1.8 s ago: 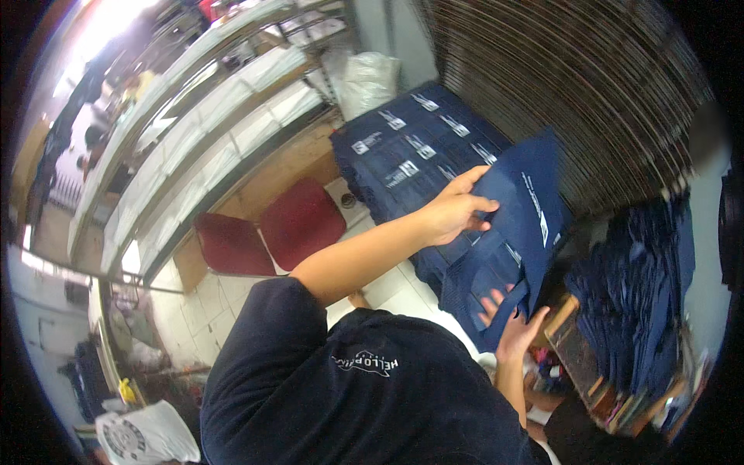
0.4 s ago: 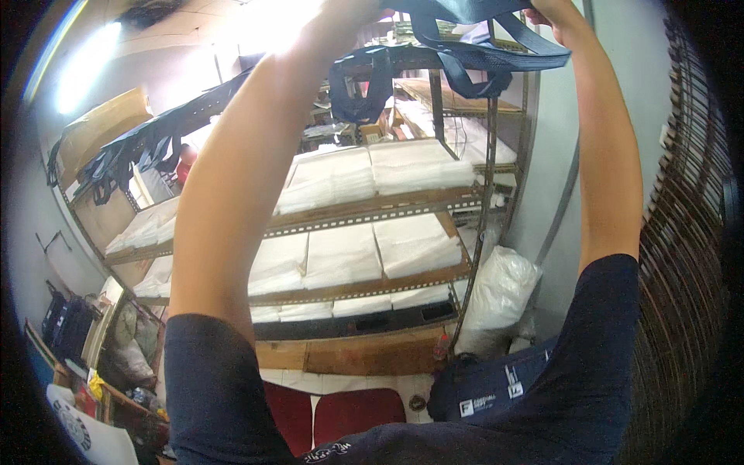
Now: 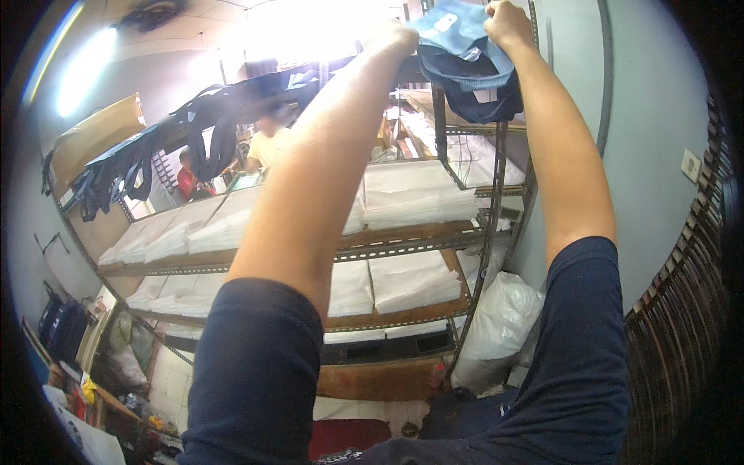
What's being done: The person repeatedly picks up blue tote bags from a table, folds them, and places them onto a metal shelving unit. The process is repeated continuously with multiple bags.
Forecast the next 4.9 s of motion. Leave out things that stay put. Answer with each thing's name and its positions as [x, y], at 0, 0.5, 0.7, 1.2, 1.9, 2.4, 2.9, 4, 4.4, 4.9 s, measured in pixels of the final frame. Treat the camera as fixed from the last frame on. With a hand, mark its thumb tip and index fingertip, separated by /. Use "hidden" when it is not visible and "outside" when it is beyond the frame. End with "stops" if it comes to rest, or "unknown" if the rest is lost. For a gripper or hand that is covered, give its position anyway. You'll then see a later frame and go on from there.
navy tote bag with white logo: [456, 41] [465, 61] [485, 52] [485, 52] hidden hidden hidden hidden hidden hidden
left hand: [403, 34]/[399, 29] [408, 44]/[405, 37] [443, 54]/[435, 37] [330, 459]/[318, 436] outside outside outside unknown
right hand: [495, 16]/[491, 8] [488, 24]/[491, 23] [536, 13]/[549, 6] [465, 442]/[474, 436] unknown

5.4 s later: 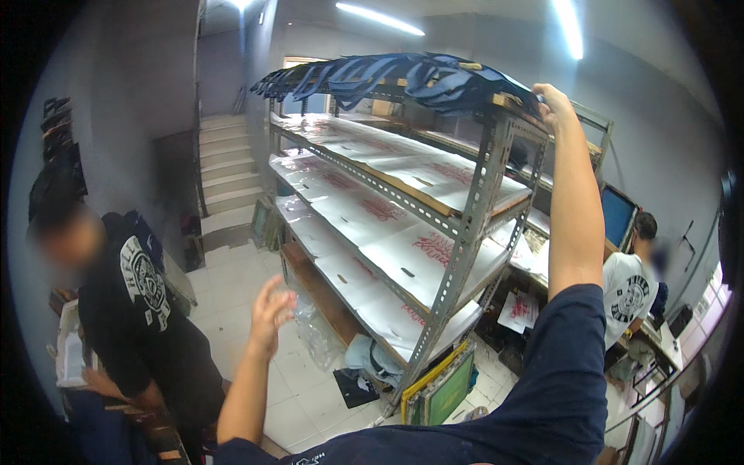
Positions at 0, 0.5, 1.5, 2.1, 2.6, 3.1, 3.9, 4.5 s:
navy tote bag with white logo: [465, 72] [468, 77] hidden hidden hidden [407, 78] hidden hidden
navy tote bag with white logo: hidden hidden hidden hidden [160, 462] [227, 366] [361, 64] [376, 65]
left hand: [287, 298]/[281, 280] [311, 402]/[305, 399] [236, 455]/[251, 456] unknown
right hand: [530, 86]/[532, 88] [525, 90]/[537, 106] [356, 391]/[352, 382] [375, 365]/[375, 361] [257, 432]/[247, 430] [221, 345]/[210, 320] [348, 16]/[347, 10] [383, 31]/[397, 33]

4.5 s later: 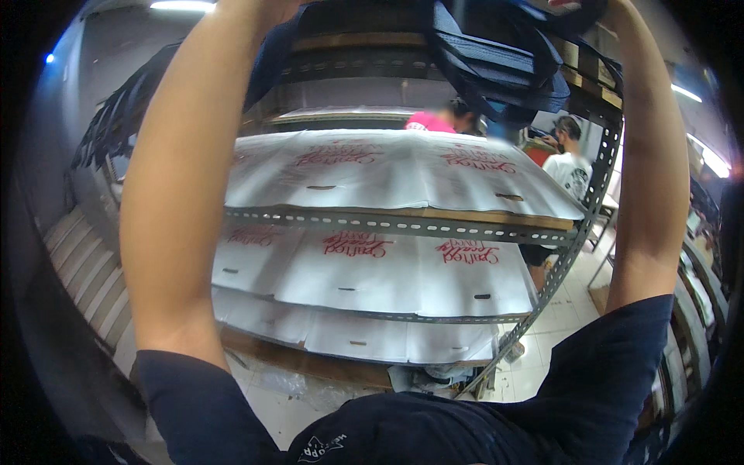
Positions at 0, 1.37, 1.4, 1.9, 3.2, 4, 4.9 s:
navy tote bag with white logo: hidden hidden hidden hidden [114, 453] [231, 419] hidden
left hand: outside [350, 420]/[376, 397] [358, 426]/[384, 409] [280, 398]/[300, 389] [195, 424]/outside [219, 387]/[249, 390] unknown
right hand: outside [329, 421]/[348, 421] [315, 427]/[334, 428] outside unknown

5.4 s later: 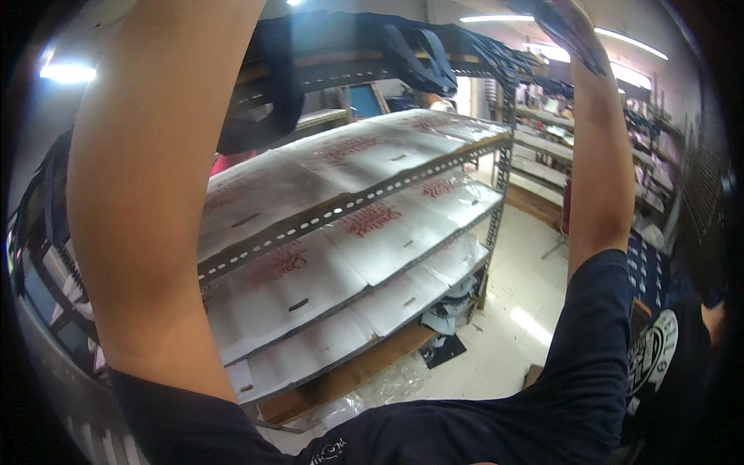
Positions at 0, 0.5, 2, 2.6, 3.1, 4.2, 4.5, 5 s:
navy tote bag with white logo: [546, 12] [361, 8] hidden hidden hidden hidden hidden hidden
navy tote bag with white logo: hidden hidden outside outside outside [490, 403] [590, 376] [412, 172]
left hand: outside outside [322, 441]/[321, 425] outside/[347, 456] [395, 422]/[419, 398] [451, 387]/[467, 362] [513, 381]/[535, 320] unknown
right hand: outside [450, 4]/[438, 2] outside unknown

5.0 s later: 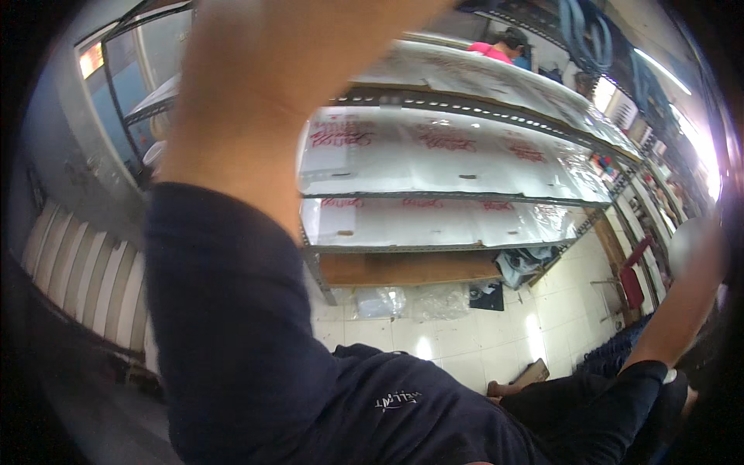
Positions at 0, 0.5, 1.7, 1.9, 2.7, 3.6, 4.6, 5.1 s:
navy tote bag with white logo: [668, 163] [590, 3] outside outside stops

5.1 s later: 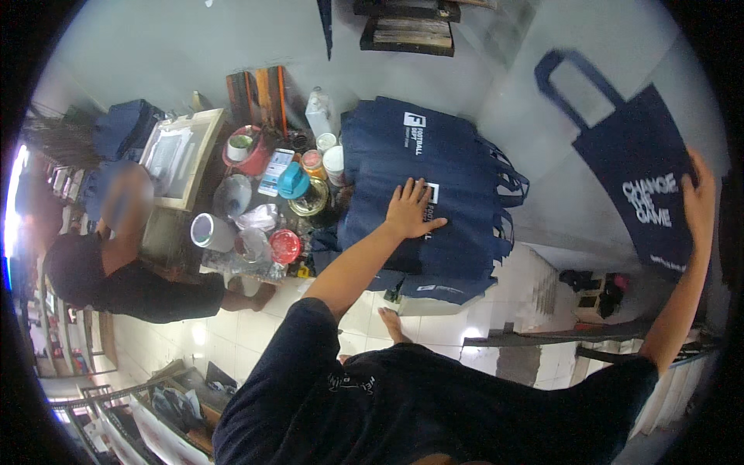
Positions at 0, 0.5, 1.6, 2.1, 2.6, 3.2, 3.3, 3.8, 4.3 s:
navy tote bag with white slogan: [639, 180] [552, 220] [431, 213] [431, 213] [431, 213] hidden hidden hidden hidden
navy tote bag with white logo: hidden hidden [141, 235] [148, 232] [116, 290] outside outside outside outside
left hand: [443, 222]/[428, 186] [430, 179]/[440, 187] [394, 129]/[371, 111] [165, 261]/[168, 287] [110, 283]/[112, 287] [172, 457]/[166, 452] outside outside outside
right hand: [691, 176]/[691, 148] [624, 154]/[621, 151] [536, 136]/[522, 144] [569, 168]/[581, 171] [443, 141]/[471, 108] [223, 382]/[177, 363] [233, 393]/[196, 385] [190, 433]/[158, 420] [162, 450]/[157, 455]

